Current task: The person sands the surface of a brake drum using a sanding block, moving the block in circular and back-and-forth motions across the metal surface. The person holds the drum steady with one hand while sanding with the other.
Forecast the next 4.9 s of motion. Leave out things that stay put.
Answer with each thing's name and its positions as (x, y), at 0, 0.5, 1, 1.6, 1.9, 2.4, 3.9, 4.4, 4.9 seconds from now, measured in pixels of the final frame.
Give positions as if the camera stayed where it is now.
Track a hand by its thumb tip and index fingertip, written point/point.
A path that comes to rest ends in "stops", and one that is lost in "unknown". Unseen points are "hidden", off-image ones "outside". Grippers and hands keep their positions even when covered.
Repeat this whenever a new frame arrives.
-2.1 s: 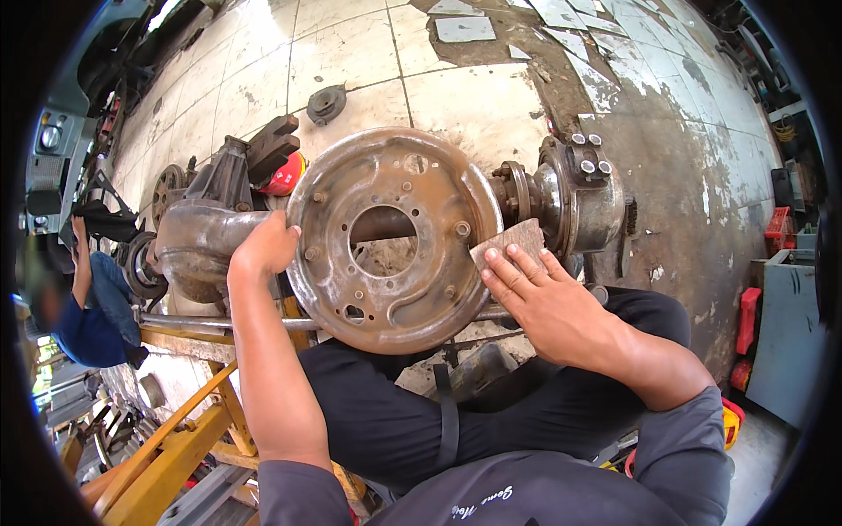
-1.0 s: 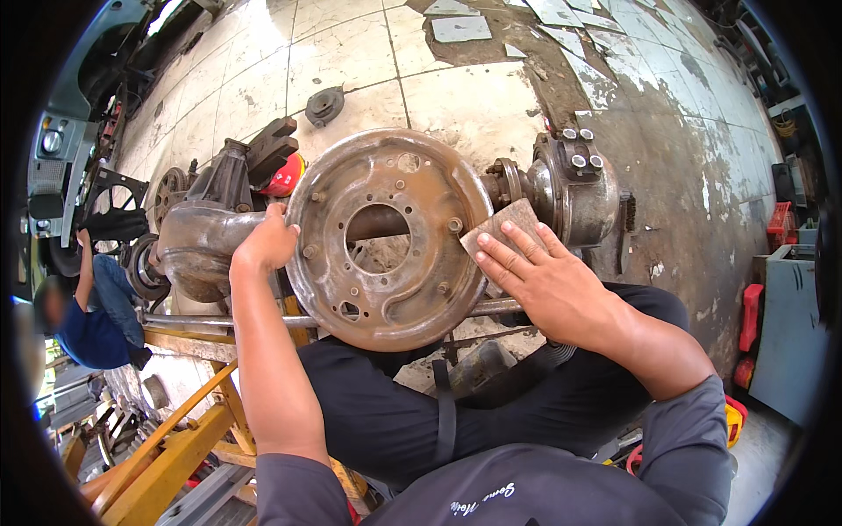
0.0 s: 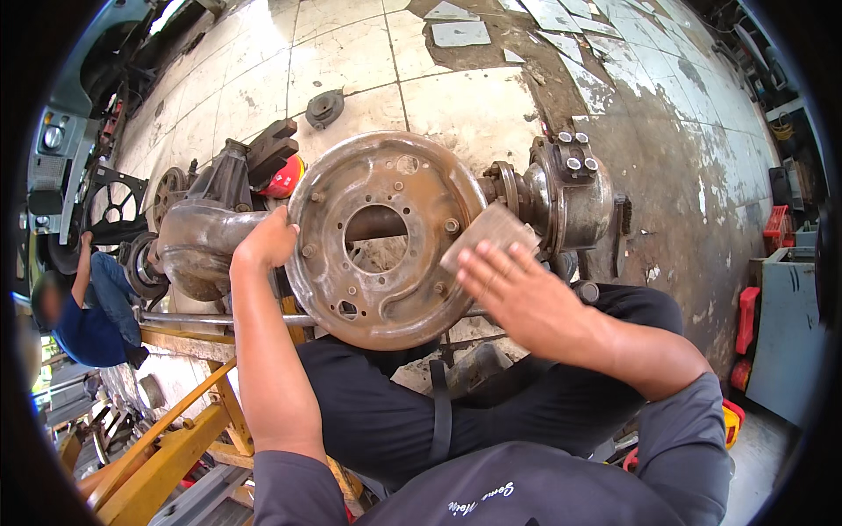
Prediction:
brown sandpaper sanding block: (489, 242) (498, 228) (486, 251) (499, 229) (502, 236) (487, 263) (491, 243) (480, 264) (484, 260)
right hand: (502, 306)/(463, 270) (520, 297)/(473, 255) (515, 303)/(471, 266) (518, 272)/(481, 231) (519, 282)/(480, 247) (514, 293)/(470, 259) (522, 297)/(474, 259) (521, 311)/(472, 277) (518, 319)/(469, 284)

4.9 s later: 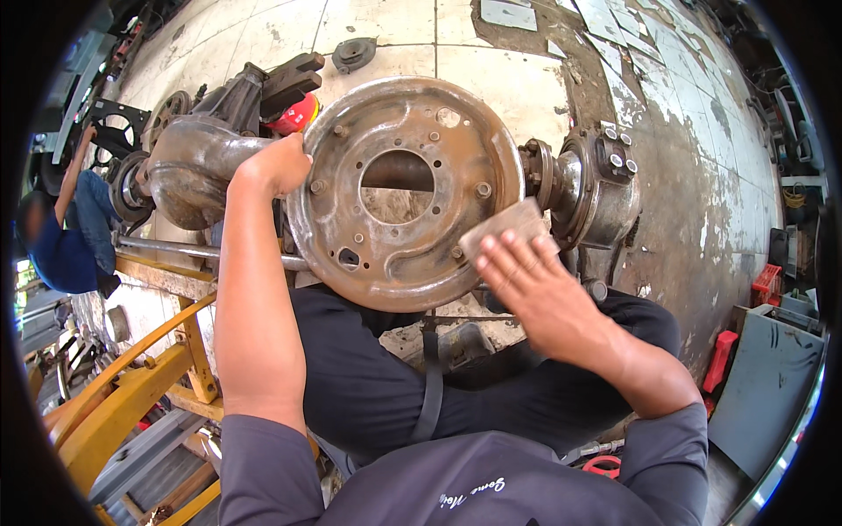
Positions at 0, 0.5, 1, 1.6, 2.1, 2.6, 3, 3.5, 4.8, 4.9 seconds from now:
brown sandpaper sanding block: (504, 234) (525, 219) (515, 224) (519, 220) (515, 214) (505, 222) (510, 212) (515, 211) (507, 225) (502, 219)
right hand: (525, 302)/(484, 256) (530, 292)/(495, 243) (533, 293)/(496, 241) (538, 294)/(494, 244) (540, 279)/(495, 229) (530, 280)/(487, 236) (525, 269)/(483, 231) (530, 273)/(492, 231) (523, 275)/(486, 236) (521, 272)/(483, 234)

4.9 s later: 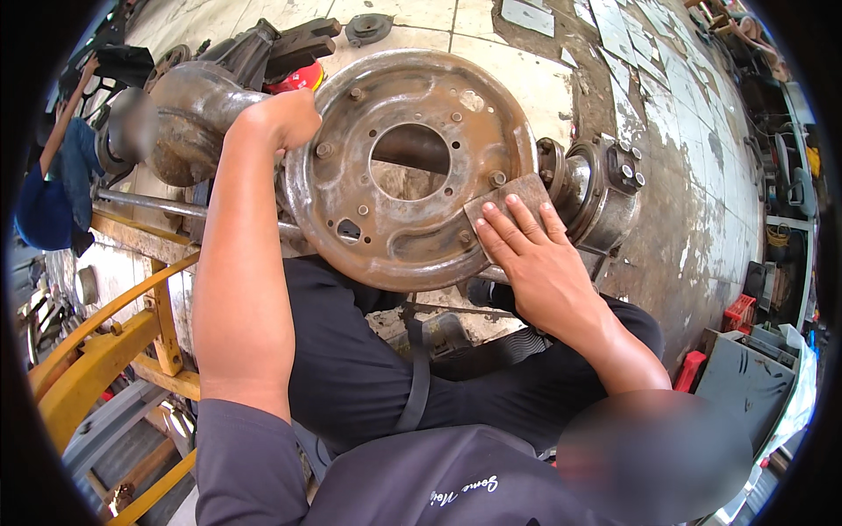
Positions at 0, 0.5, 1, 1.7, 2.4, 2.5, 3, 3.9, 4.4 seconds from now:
brown sandpaper sanding block: (509, 210) (514, 215) (515, 209) (517, 210) (515, 223) (514, 225) (514, 228) (527, 221) (527, 221)
right hand: (522, 265)/(488, 222) (525, 268)/(494, 222) (514, 270)/(493, 219) (482, 275)/(490, 212) (484, 294)/(488, 229) (485, 295)/(488, 230) (486, 302)/(487, 234) (490, 279)/(499, 213) (485, 271)/(499, 207)

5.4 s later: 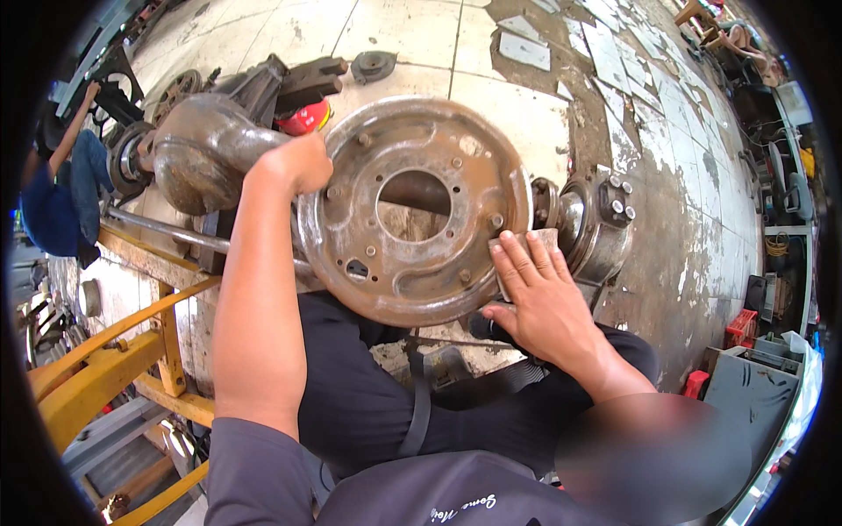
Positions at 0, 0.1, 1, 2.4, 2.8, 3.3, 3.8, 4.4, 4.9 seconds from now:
brown sandpaper sanding block: (526, 254) (525, 248) (503, 267) (526, 264) (508, 289) (524, 264) (534, 240) (538, 231) (548, 262)
right hand: (486, 308)/(500, 246) (480, 304)/(498, 241) (465, 337)/(472, 271) (490, 338)/(496, 261) (473, 360)/(486, 290) (481, 337)/(497, 266) (489, 313)/(509, 246) (535, 273)/(522, 225) (574, 293)/(557, 262)

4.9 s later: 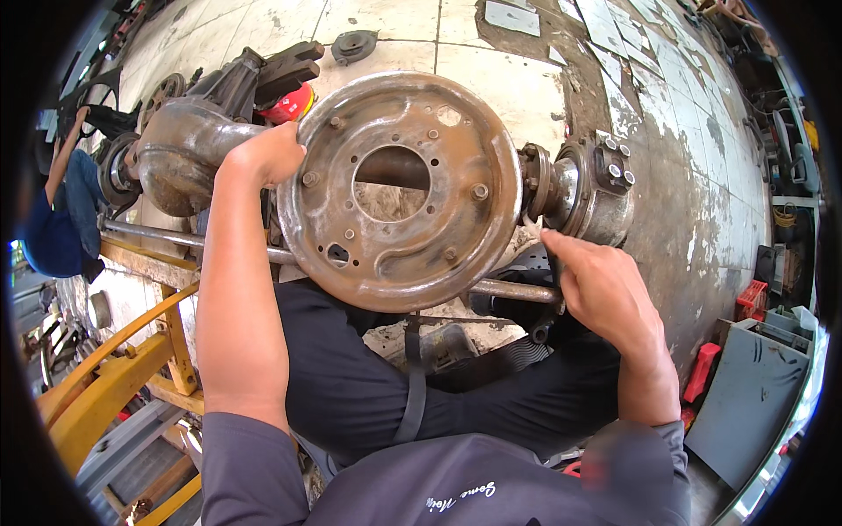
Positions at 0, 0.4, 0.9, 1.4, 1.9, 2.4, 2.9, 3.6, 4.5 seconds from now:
round rusty metal brake drum plate: (399, 191) (395, 190) (393, 187) (403, 189) (416, 188) stops
brown sandpaper sanding block: (541, 234) (554, 226) (513, 202) (510, 167) (522, 154) (508, 131) (457, 79) (384, 81) (400, 69)
left hand: (301, 149)/(294, 141) (300, 146)/(297, 134) (300, 147)/(291, 140) (308, 154)/(302, 157) (315, 153)/(310, 153) (313, 164)/(326, 159) (318, 163)/(331, 157) (312, 163)/(321, 155) (320, 161)/(328, 155)
right hand: (571, 267)/(551, 234) (577, 225)/(565, 192) (512, 253)/(503, 212) (518, 210)/(516, 173) (489, 183)/(510, 136) (493, 176)/(506, 125) (437, 92)/(454, 74) (360, 113)/(385, 76) (372, 101)/(398, 65)

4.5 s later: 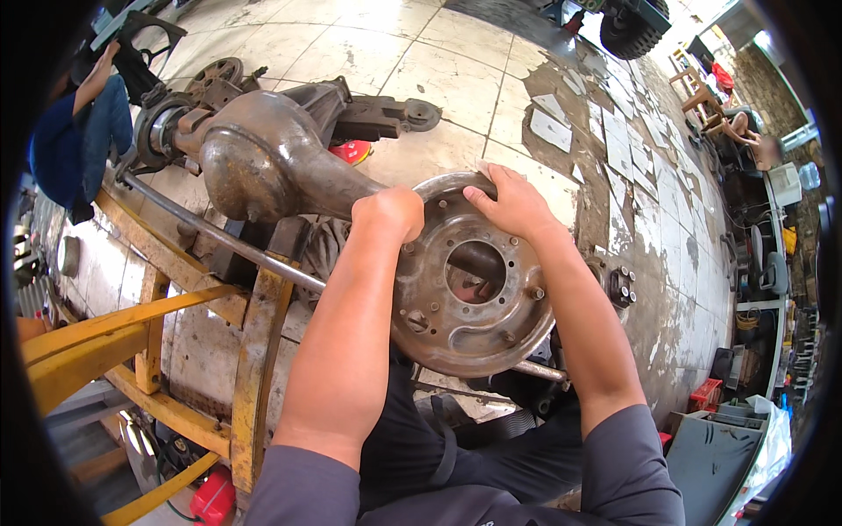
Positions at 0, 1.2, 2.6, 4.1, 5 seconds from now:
brown sandpaper sanding block: (488, 171) (537, 199) (525, 192) (529, 194) (536, 203)
right hand: (462, 191)/(483, 164) (551, 181)/(536, 203) (516, 207)/(522, 186) (524, 196)/(527, 192) (540, 199)/(535, 204)

